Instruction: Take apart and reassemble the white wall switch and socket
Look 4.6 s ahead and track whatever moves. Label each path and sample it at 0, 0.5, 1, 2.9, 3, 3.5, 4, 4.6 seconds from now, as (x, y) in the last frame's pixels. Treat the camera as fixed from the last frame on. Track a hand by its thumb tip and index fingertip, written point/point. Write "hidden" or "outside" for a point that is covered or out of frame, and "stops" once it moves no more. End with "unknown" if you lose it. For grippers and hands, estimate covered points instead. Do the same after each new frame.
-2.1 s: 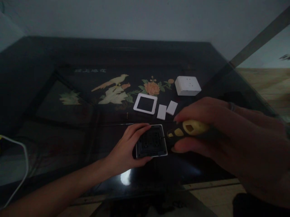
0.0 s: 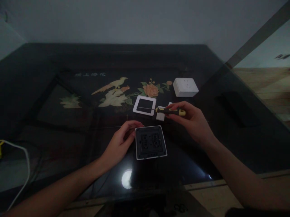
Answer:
yellow and black screwdriver: (165, 110) (185, 107) (194, 120) hidden (186, 103) (154, 119) (150, 122) (148, 124)
left hand: (137, 131)/(141, 127) (142, 135)/(145, 128) (145, 143)/(149, 129) (145, 142)/(149, 129) (143, 140)/(149, 129) (143, 142)/(149, 132) (123, 113)/(121, 115) (122, 118)/(123, 117)
right hand: (169, 116)/(172, 111) (186, 107)/(194, 97) (196, 119)/(205, 103) unknown

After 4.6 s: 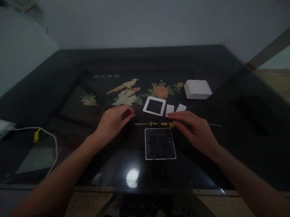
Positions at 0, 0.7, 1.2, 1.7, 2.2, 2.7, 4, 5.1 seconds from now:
left hand: (133, 116)/(134, 115) (148, 137)/(150, 136) (150, 140)/(152, 140) (150, 144)/(153, 144) (150, 141)/(152, 143) (149, 143)/(152, 143) (147, 142)/(149, 141) (148, 142)/(149, 140)
right hand: (173, 124)/(165, 120) (156, 159)/(152, 137) stops

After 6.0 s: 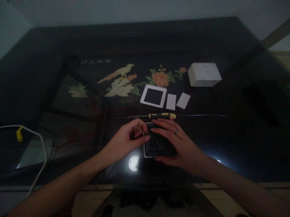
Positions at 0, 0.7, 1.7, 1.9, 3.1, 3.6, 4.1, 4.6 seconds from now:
yellow and black screwdriver: (157, 116) (157, 116) (124, 90) (119, 111) (117, 129) (147, 119) (136, 125) (138, 129)
left hand: (150, 136)/(146, 134) (147, 134)/(148, 132) (137, 99)/(124, 46) (122, 108)/(102, 77) unknown
right hand: (155, 156)/(151, 132) (156, 165)/(152, 132) (160, 160)/(158, 128) (158, 158)/(155, 127) (158, 156)/(155, 128) (160, 154)/(155, 127) (159, 155)/(154, 127) (159, 155)/(155, 124)

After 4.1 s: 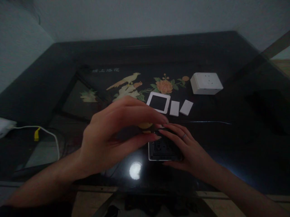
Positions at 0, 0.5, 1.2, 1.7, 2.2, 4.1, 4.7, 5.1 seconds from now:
yellow and black screwdriver: (146, 127) (149, 129) (155, 131) (148, 125) (146, 121) hidden (157, 129) (149, 123)
left hand: (157, 139)/(167, 122) (165, 143)/(172, 119) (162, 145)/(174, 121) (160, 133)/(166, 118) (157, 129)/(161, 114) unknown
right hand: (163, 159)/(158, 131) (163, 159)/(160, 128) (167, 159)/(164, 127) stops

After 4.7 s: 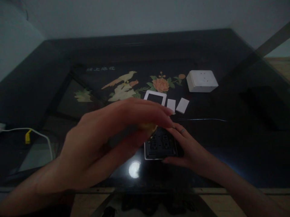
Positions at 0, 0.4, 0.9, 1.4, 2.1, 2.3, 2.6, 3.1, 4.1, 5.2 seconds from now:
yellow and black screwdriver: (149, 128) (141, 122) (141, 125) (142, 123) (149, 122) (139, 123) (147, 126) (145, 124) (143, 127) (145, 124)
left hand: (143, 130)/(164, 123) (147, 123)/(152, 113) (150, 130)/(158, 121) (152, 128)/(156, 116) (145, 127)/(165, 112) (153, 127)/(154, 116) (146, 131)/(168, 116) (143, 133)/(157, 111) (156, 131)/(161, 118) (148, 132)/(164, 109)

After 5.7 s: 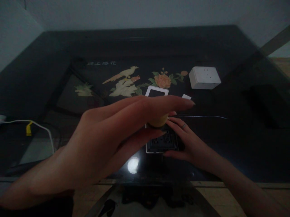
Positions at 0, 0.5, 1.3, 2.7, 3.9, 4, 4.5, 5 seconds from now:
yellow and black screwdriver: (157, 122) (151, 111) (153, 115) (144, 116) (133, 103) (137, 105) (145, 113) (145, 112)
left hand: (160, 130)/(184, 107) (148, 123)/(182, 93) (153, 124)/(173, 99) (148, 130)/(169, 102) (127, 93)/(122, 89) (131, 100)/(127, 96) (140, 116)/(142, 111) (139, 115)/(143, 110)
right hand: (164, 152)/(162, 120) (168, 159)/(162, 119) (168, 157)/(161, 119) (168, 156)/(161, 120) (167, 157)/(162, 118) (169, 145)/(166, 117) (183, 121)/(179, 114) (181, 112)/(182, 93)

